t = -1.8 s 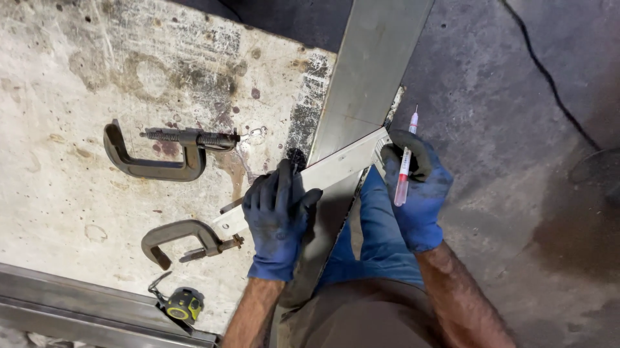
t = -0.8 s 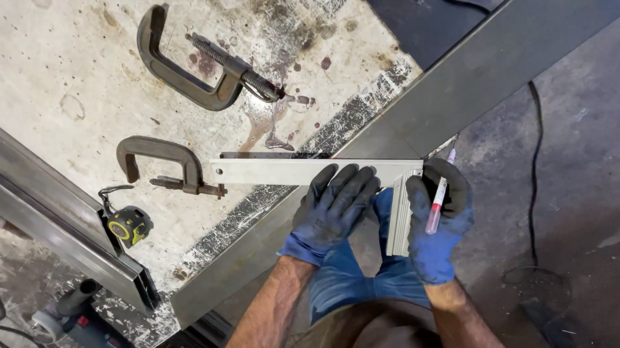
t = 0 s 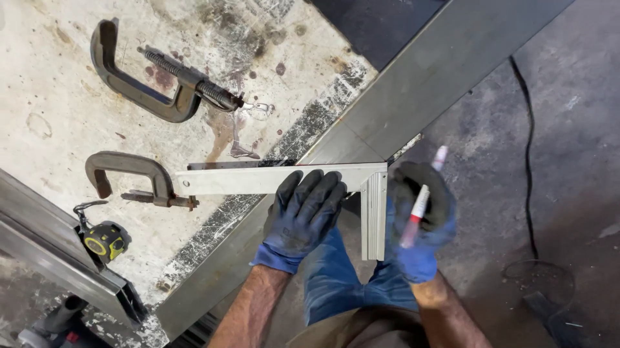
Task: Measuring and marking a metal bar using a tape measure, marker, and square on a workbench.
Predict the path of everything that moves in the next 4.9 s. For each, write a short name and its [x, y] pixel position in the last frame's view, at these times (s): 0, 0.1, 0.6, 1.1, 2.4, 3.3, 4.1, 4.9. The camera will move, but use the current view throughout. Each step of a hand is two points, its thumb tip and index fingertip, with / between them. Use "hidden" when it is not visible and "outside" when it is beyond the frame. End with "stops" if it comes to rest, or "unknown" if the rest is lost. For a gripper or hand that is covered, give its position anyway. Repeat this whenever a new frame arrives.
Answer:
silver try square: [315, 178] [314, 176] [267, 181] [261, 183] [284, 181] [272, 180] [283, 183] [313, 179]
red and white marker: [422, 198] [450, 209] [344, 178] [343, 172] [459, 163] [353, 147] [439, 171] [429, 225]
left hand: [342, 202]/[348, 185] [337, 203]/[346, 184] [330, 208]/[334, 196] [331, 203]/[335, 186] [321, 205]/[334, 185] [327, 204]/[337, 187] [324, 203]/[334, 185] [342, 211]/[348, 188]
right hand: [370, 179]/[373, 166] [378, 200]/[379, 187] [309, 184]/[315, 162] [323, 177]/[315, 165] [417, 164]/[438, 163] [338, 152]/[328, 158] [399, 169]/[404, 169] [401, 207]/[424, 183]

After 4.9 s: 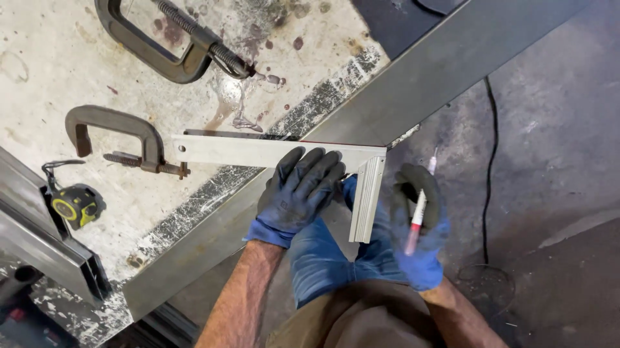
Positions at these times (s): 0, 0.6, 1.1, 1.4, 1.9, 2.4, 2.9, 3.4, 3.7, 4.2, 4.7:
silver try square: [315, 155] [314, 154] [307, 161] [306, 182] [224, 137] outside [67, 3] stops
red and white marker: [420, 205] [395, 192] [381, 200] [385, 222] [403, 221] [74, 320] outside outside outside outside [128, 282]
left hand: [338, 190]/[345, 168] [338, 183]/[346, 165] [335, 183]/[337, 164] [336, 193]/[331, 159] [243, 120]/[220, 83] [134, 12]/outside [158, 119]/[154, 109] [147, 134]/[142, 124] [151, 114]/[124, 102] [83, 153]/[90, 136] [138, 310]/[156, 282]
right hand: [396, 187]/[418, 167] [367, 187]/[385, 168] [362, 192]/[377, 174] [372, 217]/[387, 199] [380, 204]/[386, 171] outside/[71, 259] outside outside outside outside [84, 319]/[67, 313]

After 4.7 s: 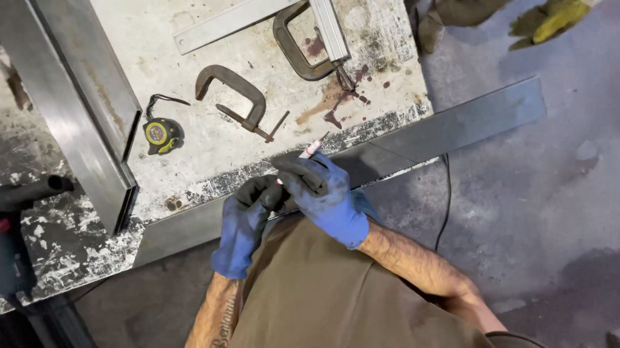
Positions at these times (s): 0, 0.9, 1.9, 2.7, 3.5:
red and white marker: [298, 162] [341, 195] [337, 204] [236, 166] [215, 95]
smaller rusty C-clamp: [237, 95] [237, 95] [237, 95] [237, 95] [357, 139]
left hand: [284, 189]/[285, 182] [288, 197]/[283, 188] [315, 213]/[315, 199] [239, 181]/[247, 175] [212, 119]/[189, 103]
right hand: [277, 170]/[277, 160] [337, 211]/[323, 192] [332, 208]/[330, 200] [276, 111]/[282, 94] [344, 160]/[357, 151]

